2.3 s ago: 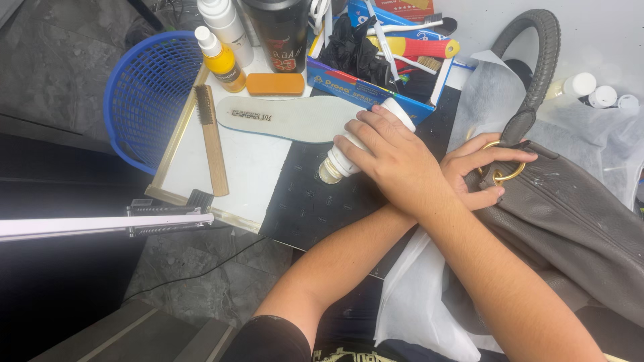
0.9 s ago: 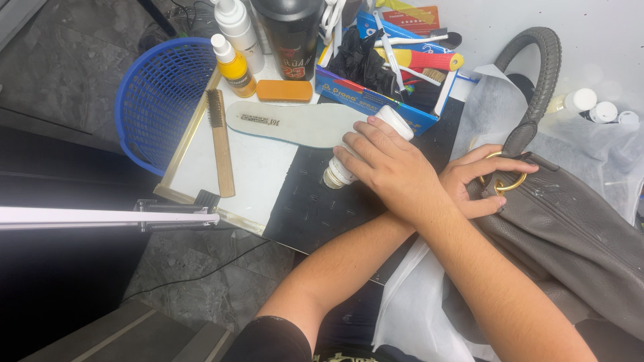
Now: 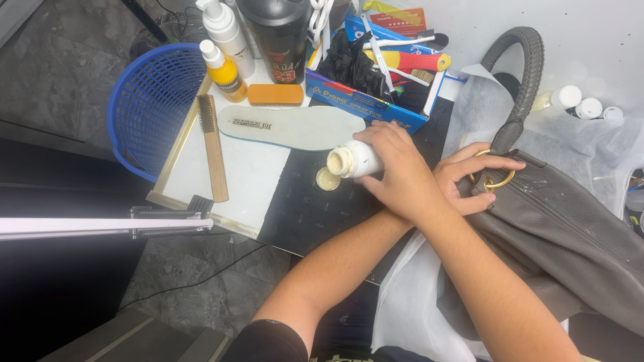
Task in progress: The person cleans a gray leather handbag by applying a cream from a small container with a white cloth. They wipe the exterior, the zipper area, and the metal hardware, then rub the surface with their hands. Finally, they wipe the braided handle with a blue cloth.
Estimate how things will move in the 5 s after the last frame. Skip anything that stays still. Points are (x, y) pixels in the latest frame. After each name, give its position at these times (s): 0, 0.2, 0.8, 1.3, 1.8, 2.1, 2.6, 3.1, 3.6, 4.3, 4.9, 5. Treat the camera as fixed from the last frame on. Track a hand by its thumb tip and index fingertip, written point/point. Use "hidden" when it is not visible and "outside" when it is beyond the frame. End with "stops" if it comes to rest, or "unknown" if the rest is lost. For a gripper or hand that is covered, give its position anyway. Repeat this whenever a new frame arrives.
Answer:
white cream bottle: (360, 159) (369, 152) (391, 131) stops
small white sponge: hidden (348, 165) (348, 165) (348, 165) (348, 165) (348, 165) (344, 167) (321, 169) (323, 174) (364, 187) (573, 214) (560, 217)
gray leather handbag: (551, 236) (551, 237) (549, 235) (551, 235) (548, 232) (548, 233) (546, 231) (544, 233) (546, 231) (552, 243) (538, 257) (536, 262)
left hand: (489, 201)/(513, 171) (486, 202)/(512, 170) (484, 202)/(511, 169) (487, 198)/(509, 168) (486, 197)/(508, 167) (484, 196)/(508, 167) (483, 196)/(506, 167) (479, 200)/(501, 170) (479, 198)/(502, 167) (477, 202)/(501, 170) (471, 211)/(494, 158) (468, 215)/(494, 159)
right hand: (359, 178)/(358, 135) (359, 178)/(368, 127) (382, 146)/(417, 103) (348, 198)/(336, 173) (345, 199)/(334, 178) (346, 188)/(338, 166) (344, 179)/(355, 165) (337, 179)/(333, 171) (336, 184)/(329, 174) (365, 198)/(369, 179) (543, 229)/(567, 217) (530, 230)/(549, 213)

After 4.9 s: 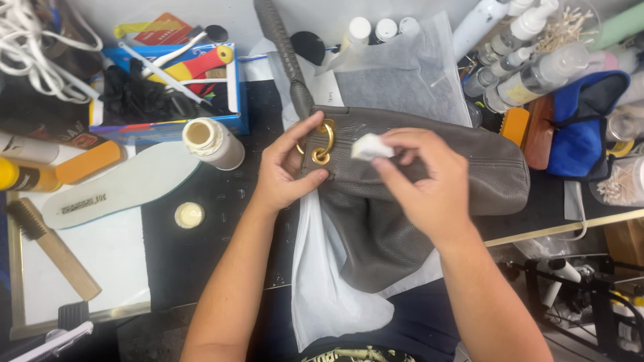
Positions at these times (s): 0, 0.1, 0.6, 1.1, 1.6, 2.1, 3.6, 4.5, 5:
small white sponge: (370, 149) (355, 161) (441, 170) (492, 181) (527, 187) (510, 157) (388, 143) (477, 149) (405, 170)
gray leather handbag: (397, 186) (398, 191) (400, 189) (400, 189) (405, 192) (404, 193) (394, 192) (403, 191) (386, 194)
right hand: (379, 164)/(387, 145) (366, 172)/(368, 151) (447, 183)/(452, 161) (491, 193)/(504, 173) (534, 199)/(543, 185) (518, 169)/(524, 152) (407, 155)/(406, 147) (498, 161)/(497, 143) (415, 185)/(430, 160)

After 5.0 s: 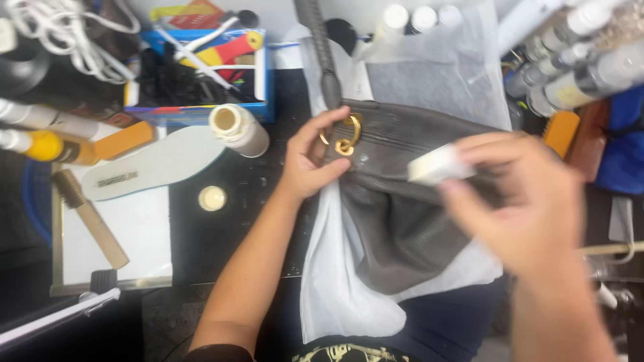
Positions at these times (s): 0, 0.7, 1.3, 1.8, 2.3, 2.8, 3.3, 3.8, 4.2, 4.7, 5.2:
small white sponge: (438, 165) (282, 180) stops
gray leather handbag: (415, 189) (424, 177) (434, 189) (438, 188) (433, 187) (427, 188) (433, 191) (447, 188) (430, 181) (428, 186) (423, 188)
left hand: (348, 162)/(343, 111) (350, 154)/(347, 103) (468, 246)/(473, 169) (426, 215)/(431, 151) (454, 197)/(455, 119) (397, 117)/(357, 117) (398, 104)/(355, 117) (416, 96)/(425, 72) (392, 88)/(387, 73) (481, 240)/(495, 164) (437, 215)/(412, 139)
right hand: (445, 183)/(464, 157) (453, 177)/(485, 127) (442, 220)/(501, 179) (448, 211)/(474, 167) (441, 245)/(472, 197) (431, 231)/(459, 185) (365, 228)/(369, 171) (353, 190)/(401, 109) (452, 212)/(509, 163) (488, 244)/(510, 198) (452, 212)/(480, 170)

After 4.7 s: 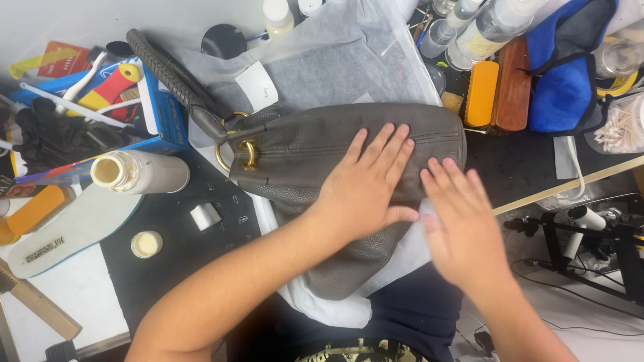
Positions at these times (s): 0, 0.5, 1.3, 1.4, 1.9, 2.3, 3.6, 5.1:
gray leather handbag: (352, 179) (346, 184) (348, 189) (348, 188) (342, 187) (343, 187) (350, 181) (327, 175)
left hand: (416, 218)/(408, 140) (366, 207)/(320, 138) (345, 185)/(303, 138) (383, 189)/(367, 138) (311, 202)/(310, 140) (254, 209)/(256, 180) (264, 180)/(223, 156) (265, 167)/(251, 138)
right hand: (422, 220)/(429, 169) (383, 198)/(397, 149) (388, 222)/(413, 170) (385, 230)/(410, 176) (376, 224)/(412, 170) (307, 236)/(297, 175) (404, 177)/(412, 118) (168, 261)/(131, 256)

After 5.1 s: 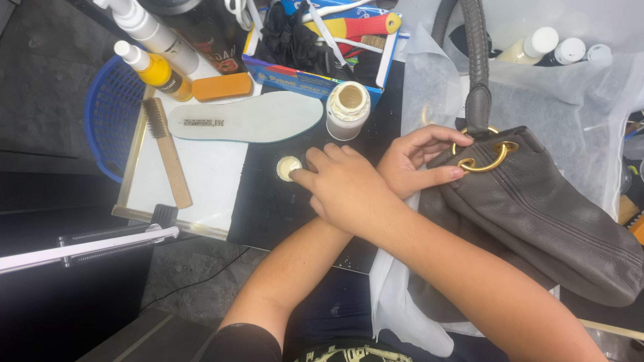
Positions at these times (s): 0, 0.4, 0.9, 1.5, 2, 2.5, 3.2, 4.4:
gray leather handbag: (523, 221) (520, 216) (519, 215) (516, 217) (505, 231) (512, 234) (515, 235) (517, 241)
right hand: (316, 199)/(295, 176) (316, 193)/(296, 173) (317, 194)/(299, 173) (314, 177)/(290, 157) (501, 194)/(497, 163) (507, 210)/(512, 173) (492, 233)/(491, 187) (446, 222)/(465, 170)

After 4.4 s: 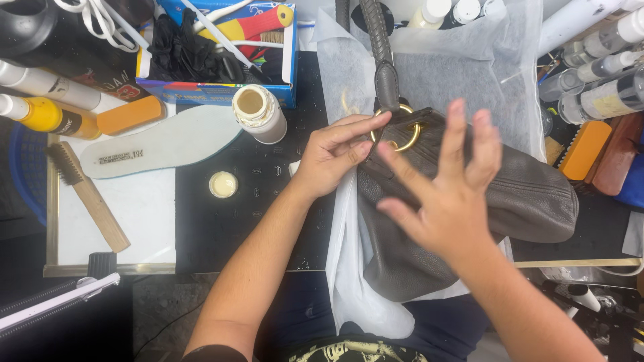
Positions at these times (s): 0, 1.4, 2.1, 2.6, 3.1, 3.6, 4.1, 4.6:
left hand: (371, 150)/(383, 118) (376, 143)/(377, 121) (373, 156)/(386, 133) (370, 175)/(373, 153) (387, 154)/(368, 130) (381, 130)/(368, 104) (384, 124)/(360, 116) (405, 183)/(388, 106)
right hand: (376, 200)/(384, 143) (399, 113)/(406, 114) (390, 159)/(407, 149) (401, 151)/(417, 139) (411, 120)/(428, 119) (411, 122)/(429, 118) (399, 200)/(397, 157) (394, 206)/(382, 140)

